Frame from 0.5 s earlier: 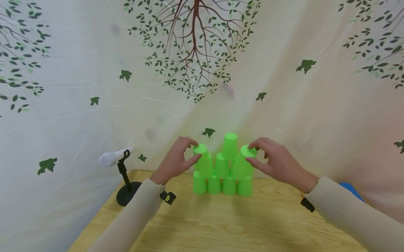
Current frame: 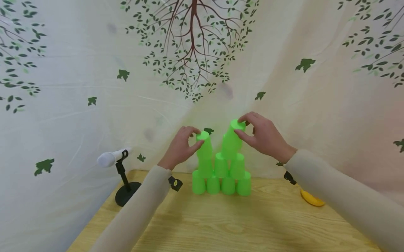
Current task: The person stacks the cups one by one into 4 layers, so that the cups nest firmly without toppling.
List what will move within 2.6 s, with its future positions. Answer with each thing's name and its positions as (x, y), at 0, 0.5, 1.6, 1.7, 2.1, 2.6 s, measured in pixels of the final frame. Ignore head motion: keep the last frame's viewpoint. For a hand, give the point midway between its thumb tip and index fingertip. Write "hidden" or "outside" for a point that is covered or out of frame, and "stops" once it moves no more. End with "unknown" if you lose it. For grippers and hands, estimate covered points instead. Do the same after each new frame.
green plastic cup: (235, 136) (229, 123) (221, 123) (220, 124) stops
right hand: (238, 128) (232, 115) (221, 114) (220, 114) stops

